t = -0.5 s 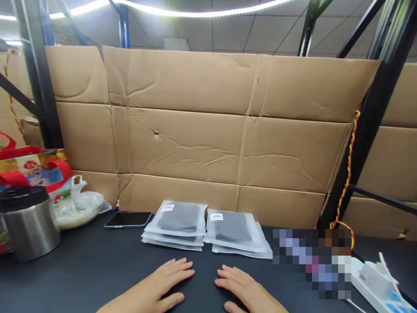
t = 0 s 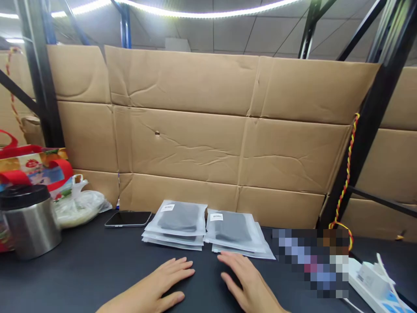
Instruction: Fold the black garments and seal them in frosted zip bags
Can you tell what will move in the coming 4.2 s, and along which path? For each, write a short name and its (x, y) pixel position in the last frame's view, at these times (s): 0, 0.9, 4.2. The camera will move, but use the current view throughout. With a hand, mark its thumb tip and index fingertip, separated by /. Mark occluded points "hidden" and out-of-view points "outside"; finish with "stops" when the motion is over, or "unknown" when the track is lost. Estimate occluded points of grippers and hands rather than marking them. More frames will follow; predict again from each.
frosted zip bag: (233, 229) (245, 281) (91, 282)
left hand: (182, 297)/(196, 272) (194, 300)/(209, 283) outside
right hand: (226, 273)/(218, 255) (242, 295)/(229, 292) (264, 262)/(255, 258)

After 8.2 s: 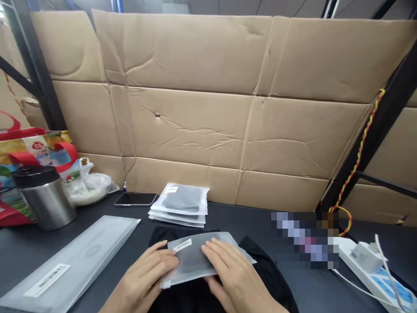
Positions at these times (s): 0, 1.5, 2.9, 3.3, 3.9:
frosted zip bag: (203, 256) (211, 256) hidden (76, 257) (76, 257)
black garment: (201, 258) (211, 268) (203, 282) (202, 286) (224, 267)
left hand: (168, 270)/(180, 265) (177, 279)/(191, 270) unknown
right hand: (211, 271)/(199, 252) (226, 272)/(217, 262) outside/(206, 312) outside/(201, 305) (259, 253)/(260, 245)

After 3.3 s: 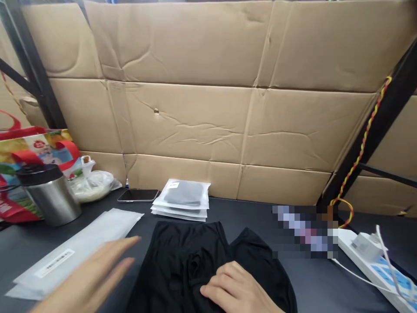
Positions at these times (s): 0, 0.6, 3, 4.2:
black garment: (203, 276) (227, 260) (202, 269) (210, 260)
left hand: (143, 268)/(151, 244) (192, 259)/(189, 257) unknown
right hand: (212, 309)/(203, 294) (259, 244)/(260, 238) (242, 245)/(232, 235) (237, 247)/(227, 230)

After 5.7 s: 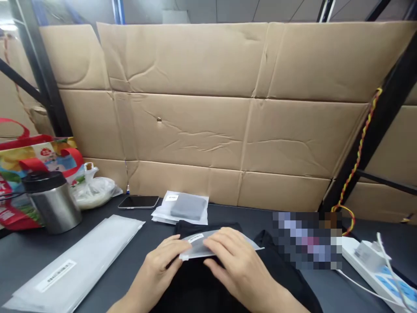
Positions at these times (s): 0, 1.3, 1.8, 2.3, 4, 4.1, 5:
frosted zip bag: (212, 243) (217, 245) (215, 243) (214, 248) hidden (81, 262) (81, 262)
black garment: hidden (217, 253) (216, 251) (216, 260) (209, 274) (204, 273) (217, 263)
left hand: (186, 254)/(195, 249) (181, 262)/(192, 255) (180, 260)/(189, 254) (185, 265)/(194, 257) unknown
right hand: (211, 257)/(202, 244) (249, 255)/(244, 251) (257, 247)/(253, 248) (237, 263)/(227, 252) (209, 312)/(203, 293) (226, 270)/(217, 264) (259, 256)/(255, 241)

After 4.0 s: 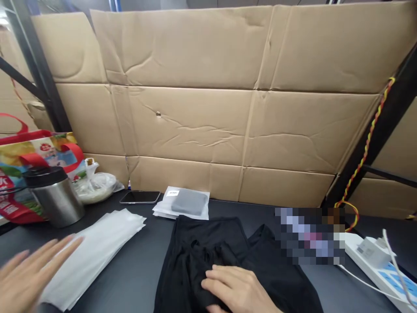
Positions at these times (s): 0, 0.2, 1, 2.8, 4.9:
black garment: (208, 268) (204, 268) (216, 256) (206, 270) (194, 271)
right hand: (208, 305)/(202, 286) (226, 265)/(217, 258) (259, 250)/(256, 236) (253, 254)/(242, 240) (179, 217)/(176, 217)

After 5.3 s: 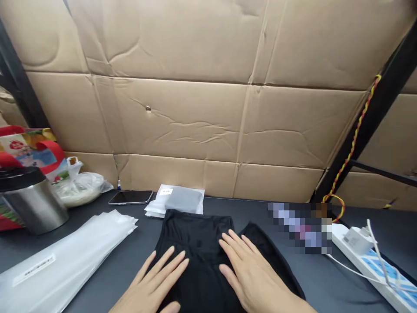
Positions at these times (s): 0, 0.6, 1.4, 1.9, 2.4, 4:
frosted zip bag: (178, 199) (178, 199) (175, 198) (183, 221) (191, 249) (203, 255)
black garment: (203, 265) (205, 265) (189, 262) stops
left hand: (177, 309)/(191, 266) (177, 249)/(185, 227) (166, 244)/(171, 223) (163, 242)/(161, 216) (163, 258)/(173, 253) unknown
right hand: (224, 260)/(221, 238) (251, 265)/(248, 234) (185, 208)/(179, 198) (219, 224)/(202, 213) (196, 267)/(190, 238) (238, 265)/(226, 261)

